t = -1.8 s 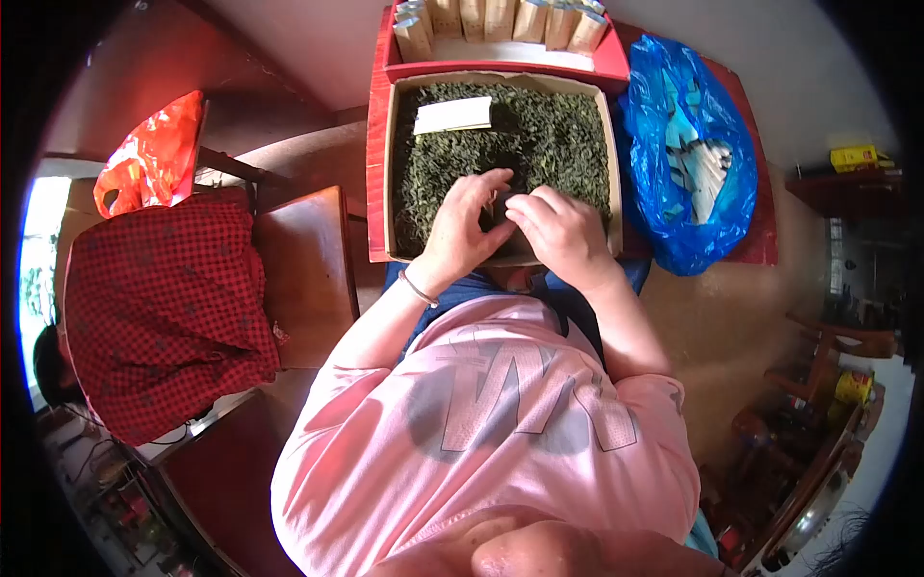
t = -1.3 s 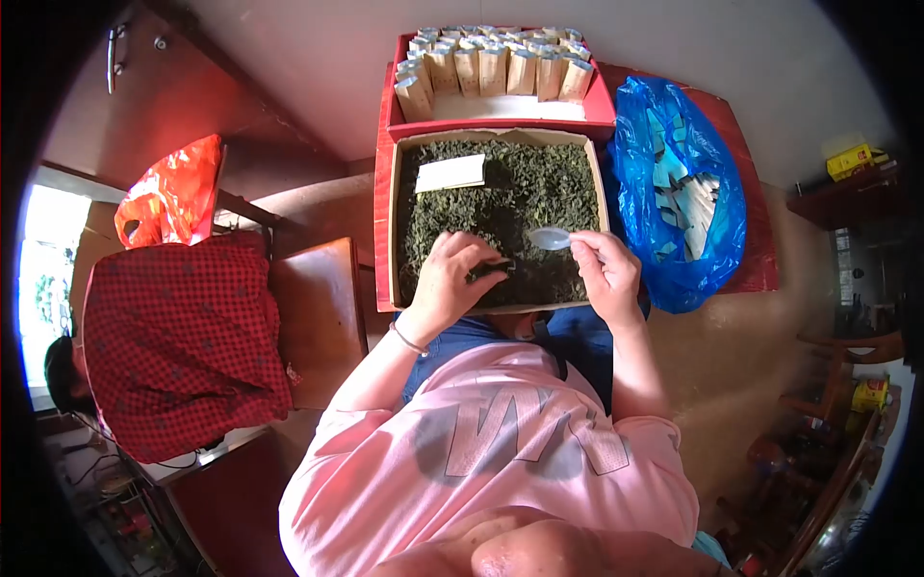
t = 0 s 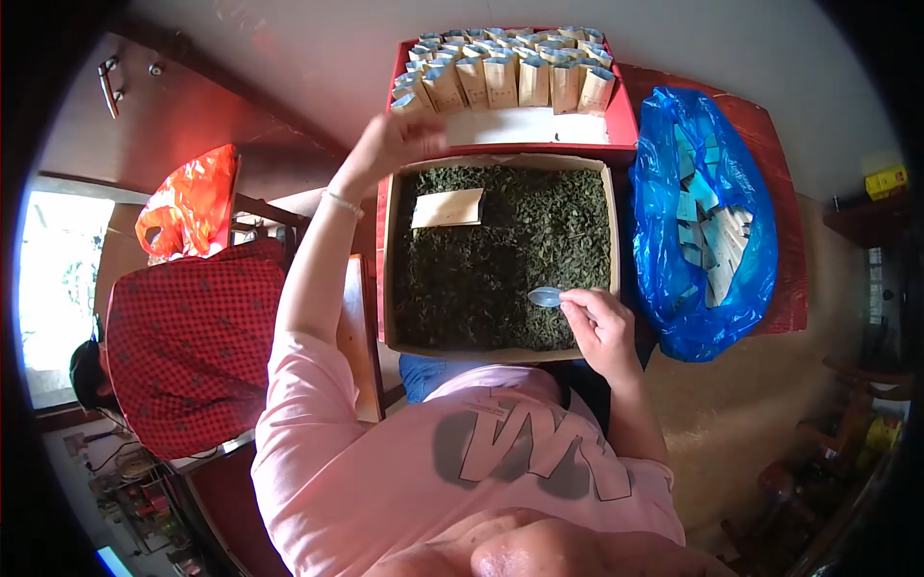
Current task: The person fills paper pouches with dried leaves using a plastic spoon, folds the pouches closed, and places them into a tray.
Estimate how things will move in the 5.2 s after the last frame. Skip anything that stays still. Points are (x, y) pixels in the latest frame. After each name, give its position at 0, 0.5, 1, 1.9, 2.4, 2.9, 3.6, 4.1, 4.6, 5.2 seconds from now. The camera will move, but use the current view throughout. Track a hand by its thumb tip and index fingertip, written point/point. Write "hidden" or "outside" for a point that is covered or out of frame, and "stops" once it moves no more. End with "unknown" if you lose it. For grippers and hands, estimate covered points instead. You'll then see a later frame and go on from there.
clear plastic spoon: (546, 297) (553, 284) (509, 321) (515, 316) (522, 292) (532, 284) (550, 289) (526, 269) (541, 271) (557, 273)
tan paper pouch: (448, 208) (460, 229) (495, 297) (491, 284) (493, 287) (501, 243) (513, 260) (515, 260) (505, 254) (515, 265)
left hand: (439, 142)/(436, 114) (461, 264)/(457, 206) (493, 321)/(486, 276) (497, 311)/(484, 264) (498, 315)/(489, 266) (514, 277)/(495, 224) (515, 288)/(510, 241) (518, 294)/(509, 240) (513, 287)/(499, 236) (518, 295)/(512, 244)
right hand: (564, 305)/(565, 297) (581, 294)/(576, 282) (531, 323)/(528, 309) (533, 299)/(526, 297) (560, 302)/(552, 286) (558, 295)/(555, 278) (582, 279)/(571, 278) (554, 300)/(553, 279) (517, 317)/(521, 315) (596, 284)/(586, 266)

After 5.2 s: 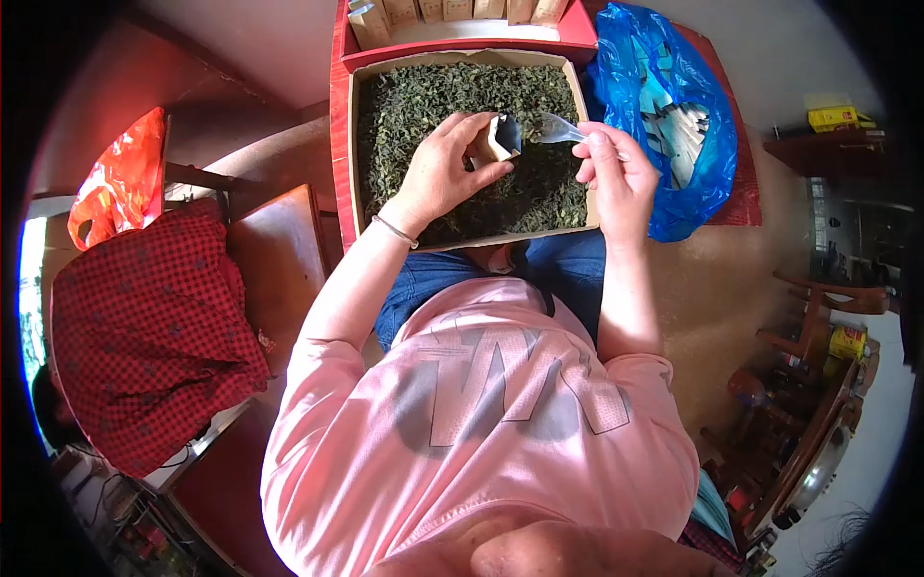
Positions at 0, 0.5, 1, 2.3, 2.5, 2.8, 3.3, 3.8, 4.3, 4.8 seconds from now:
clear plastic spoon: (552, 130) (525, 140) (505, 196) (494, 209) (529, 175) (543, 133) (518, 136) (536, 128) (498, 207) (531, 137)
right hand: (594, 135)/(578, 124) (557, 150)/(553, 135) (527, 172)/(520, 178) (513, 185)/(509, 195) (559, 155)/(547, 160) (593, 139)/(578, 129) (550, 155)/(545, 139) (575, 141)/(568, 127) (511, 189)/(511, 192) (575, 140)/(562, 132)

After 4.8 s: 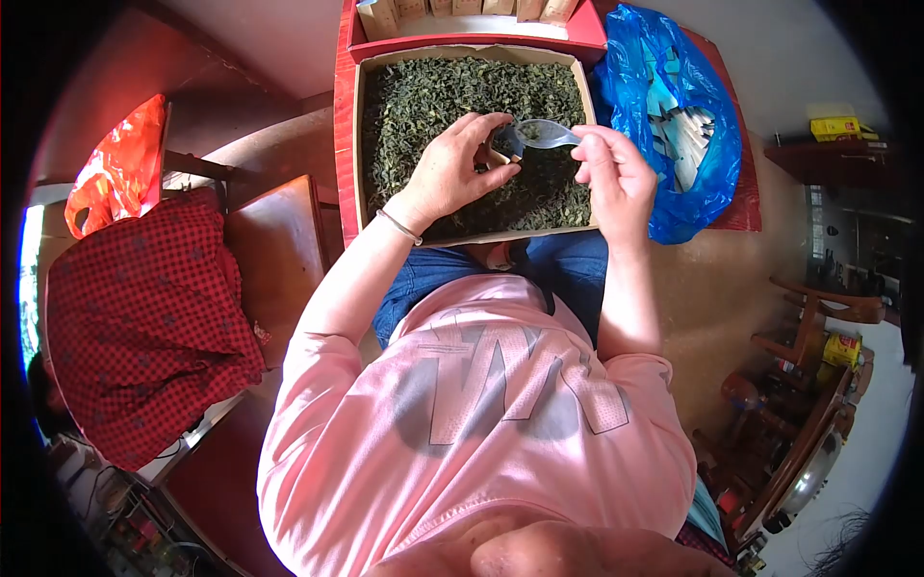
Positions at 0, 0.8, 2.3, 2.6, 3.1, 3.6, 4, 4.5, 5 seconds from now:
clear plastic spoon: (541, 134) (500, 205) (507, 156) (509, 156) (506, 158) (549, 147) (542, 166) stops
tan paper pouch: (500, 147) (498, 145) (498, 159) (500, 160) (496, 162) (488, 165) (492, 175) (480, 181) outside
left hand: (514, 171)/(511, 119) (512, 170)/(508, 114) (509, 179)/(518, 123) (510, 177)/(517, 129) (512, 179)/(517, 134) (513, 175)/(504, 126) (511, 184)/(508, 138) (497, 174)/(497, 161) outside
right hand: (586, 139)/(573, 131) (511, 192)/(510, 194) (524, 169)/(521, 158) (529, 168)/(528, 157) (527, 169)/(526, 156) (580, 157)/(575, 143) (563, 171)/(562, 161) (562, 177)/(561, 168) (559, 179)/(559, 170)

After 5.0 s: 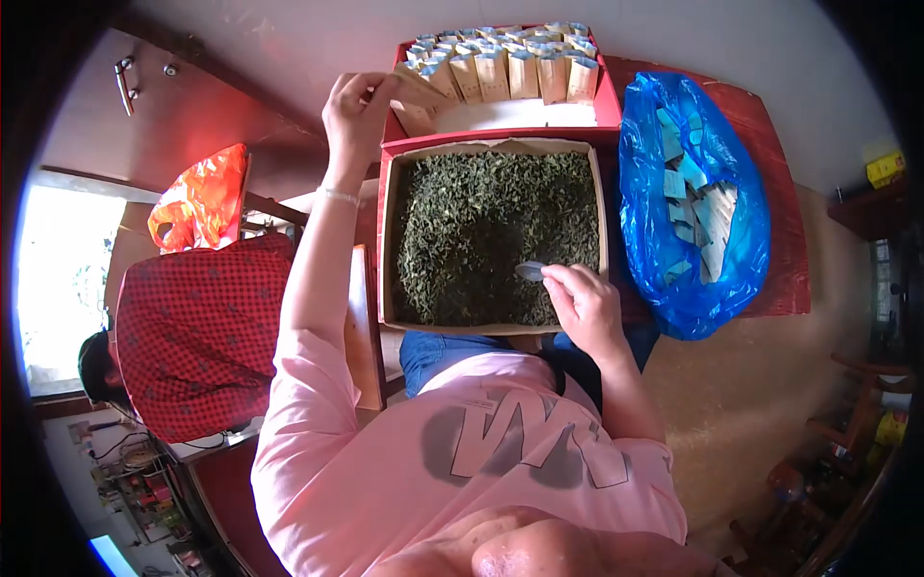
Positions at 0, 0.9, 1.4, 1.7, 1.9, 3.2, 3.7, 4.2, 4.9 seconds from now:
tan paper pouch: (419, 89) (417, 109) (411, 114) stops
stack of flat paper pouches: (713, 224) (713, 224) (713, 224) (713, 224) (705, 223) (512, 133) (496, 199) (491, 186) (491, 186)
tan paper pouch: hidden hidden hidden hidden hidden hidden hidden (453, 205) (457, 250)
left hand: (394, 83)/(388, 80) (433, 84)/(421, 69) (683, 180)/(689, 173) (657, 203)/(694, 208) (666, 214)/(700, 225) (526, 150)/(543, 117) (477, 198)/(489, 176) (467, 233)/(438, 174) (414, 239)/(408, 206)
right hand: (549, 281)/(549, 273) (545, 282)/(547, 274) (538, 291)/(550, 293) (542, 297)/(547, 295) (540, 299)/(545, 295) (539, 291)/(542, 285) (539, 284)/(540, 278) stops

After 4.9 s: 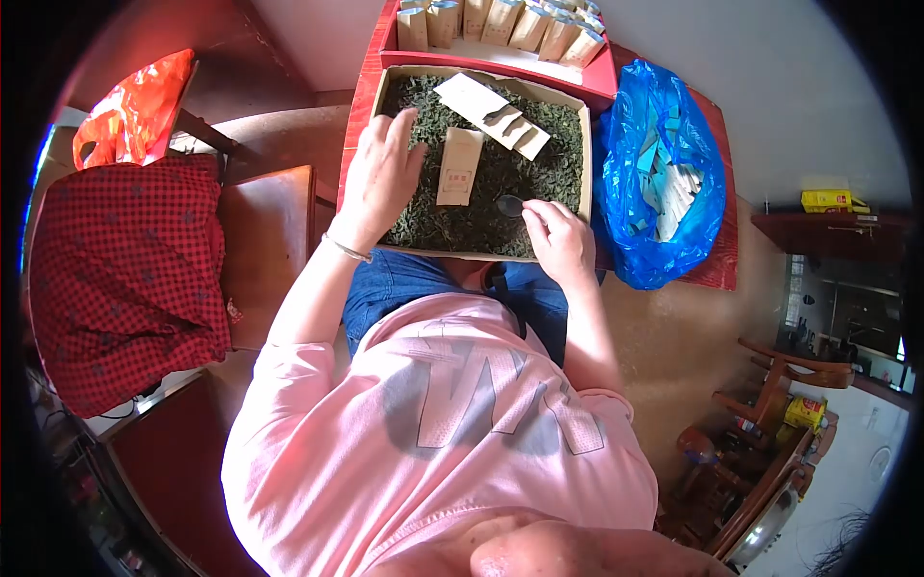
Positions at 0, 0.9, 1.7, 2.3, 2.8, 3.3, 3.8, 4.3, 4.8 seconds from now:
clear plastic spoon: (510, 205) (523, 199) (536, 204) (515, 221) (524, 190) (486, 223) (510, 188) (505, 202) (505, 208)
tan paper pouch: (459, 166) (473, 199) (466, 207) (480, 216) (460, 184) stops
left hand: (413, 148)/(417, 111) (452, 212)/(460, 201) (469, 228)/(475, 175) (491, 247)/(481, 181) (479, 211)/(460, 160) (480, 216)/(469, 162) (483, 221)/(475, 169) (477, 209)/(464, 158) (477, 214)/(465, 161)
right hand: (528, 213)/(530, 209) (551, 205)/(547, 199) (583, 210)/(569, 203) (531, 218)/(520, 212) (565, 196)/(553, 190) (500, 217)/(493, 216) (545, 198)/(536, 187) (525, 207)/(524, 197) (529, 197)/(517, 199)

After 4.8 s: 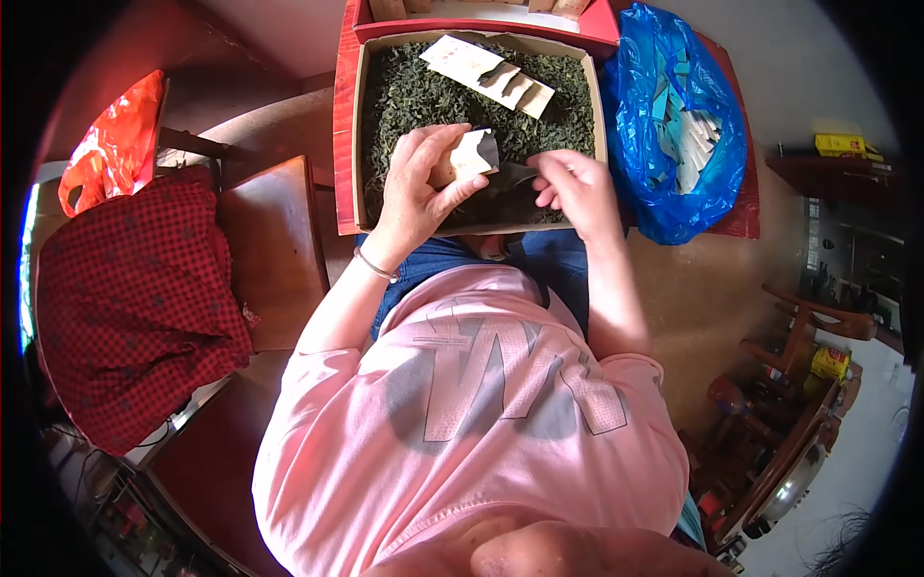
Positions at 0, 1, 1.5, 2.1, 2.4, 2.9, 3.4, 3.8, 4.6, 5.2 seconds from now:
clear plastic spoon: (515, 173) (495, 182) (522, 160) (514, 133) (486, 195) (528, 149) (475, 157) (473, 162) (501, 184) (473, 167)
tan paper pouch: (468, 157) (466, 157) (466, 161) (457, 159) (457, 159) (457, 160) (456, 165) (454, 169) stops
right hand: (540, 159)/(527, 162) (513, 177)/(509, 167) (558, 148)/(544, 149) (558, 152)/(552, 134) (504, 193)/(495, 188) (569, 144)/(554, 140) (495, 186)/(486, 170) (493, 189)/(485, 172) (521, 176)/(515, 173) (494, 187)/(485, 173)

